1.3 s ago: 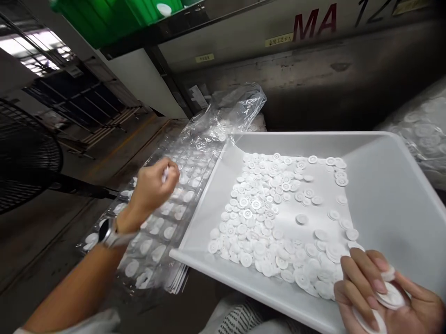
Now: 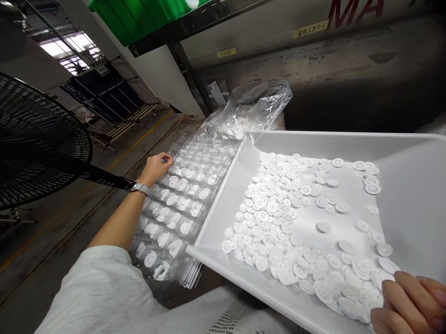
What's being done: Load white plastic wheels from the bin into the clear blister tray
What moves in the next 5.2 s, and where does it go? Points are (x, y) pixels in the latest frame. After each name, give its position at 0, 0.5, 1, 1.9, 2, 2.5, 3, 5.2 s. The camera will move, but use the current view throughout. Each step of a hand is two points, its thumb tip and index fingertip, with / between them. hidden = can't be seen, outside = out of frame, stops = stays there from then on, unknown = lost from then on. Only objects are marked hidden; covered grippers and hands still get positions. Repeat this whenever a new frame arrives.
small handful of white plastic wheels: (165, 160) (168, 166) (176, 183) (176, 183) (176, 183) (176, 183) hidden hidden
handful of white plastic wheels: hidden (428, 333) (383, 304) (320, 264) (322, 267) (330, 275) (331, 274) (317, 261)
left hand: (177, 162)/(173, 158) (176, 160)/(174, 157) (305, 255)/(327, 267) (332, 252)/(336, 230) (332, 251)/(339, 231) (340, 259)/(351, 241) (339, 258)/(347, 238) (337, 248)/(327, 223)

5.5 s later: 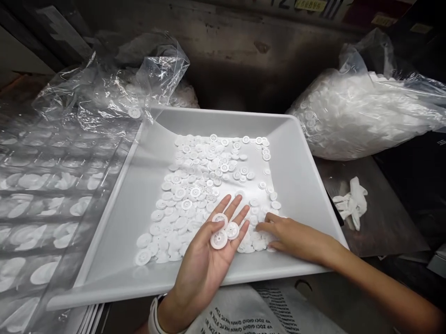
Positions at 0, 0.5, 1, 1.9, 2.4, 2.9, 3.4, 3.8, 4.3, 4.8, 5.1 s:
handful of white plastic wheels: (224, 231) (232, 236) (234, 237) (236, 235) (239, 241) (235, 238) (235, 240) stops
white plastic wheel: hidden (284, 211) (274, 211) (280, 231) (271, 229) (275, 225) (279, 220) (274, 218) (280, 223) (286, 228) (286, 228)
left hand: (227, 220)/(226, 196) (238, 221)/(242, 200) (236, 224)/(243, 202) (235, 224)/(241, 203) (238, 223)/(249, 202) (235, 224)/(245, 201) (236, 228)/(246, 204) (241, 230)/(251, 206) (240, 230)/(248, 207) stops
right hand: (274, 244)/(257, 234) (269, 217)/(262, 213) (262, 214)/(256, 205) (264, 234)/(270, 236) (244, 225)/(245, 204) (251, 233)/(255, 223) (264, 222)/(265, 210) (256, 220)/(254, 217) (267, 221)/(265, 221) (269, 225)/(267, 226) (271, 224)/(268, 222)

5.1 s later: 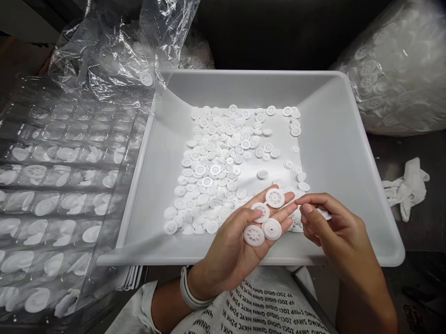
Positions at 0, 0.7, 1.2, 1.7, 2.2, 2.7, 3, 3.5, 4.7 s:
handful of white plastic wheels: (264, 222) (266, 226) (258, 222) (260, 224) (264, 219) (261, 216) (260, 214) (259, 212) (261, 210)
left hand: (265, 209)/(271, 188) (267, 210)/(280, 187) (255, 201)/(270, 183) (253, 197)/(273, 184) (257, 200)/(281, 188) (253, 200)/(276, 187) (253, 199)/(273, 186) (253, 199)/(271, 186) (263, 209)/(270, 184)
right hand: (304, 207)/(297, 204) (276, 205)/(280, 199) (318, 210)/(304, 203) (275, 241)/(267, 225) (283, 204)/(283, 211) (307, 204)/(295, 196) (281, 226)/(289, 233) (277, 221)/(283, 229) (293, 235)/(280, 219)

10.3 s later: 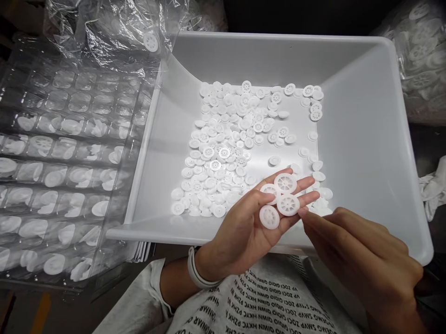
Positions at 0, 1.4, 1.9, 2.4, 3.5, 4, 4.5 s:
handful of white plastic wheels: (278, 199) (270, 193) (264, 192) (268, 192) (269, 195) (270, 194) (273, 195)
left hand: (280, 196)/(292, 168) (264, 181)/(279, 169) (255, 179)/(276, 165) (260, 180)/(279, 164) (273, 188)/(285, 169) (274, 194)/(285, 165) (277, 192)/(288, 165)

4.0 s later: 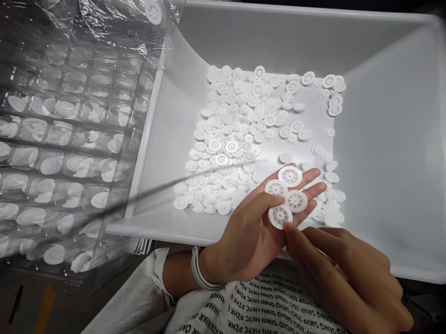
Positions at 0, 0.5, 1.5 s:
handful of white plastic wheels: (286, 197) (289, 198) (293, 205)
left hand: (291, 197)/(305, 166) (296, 196)/(307, 166) (295, 213)/(319, 177)

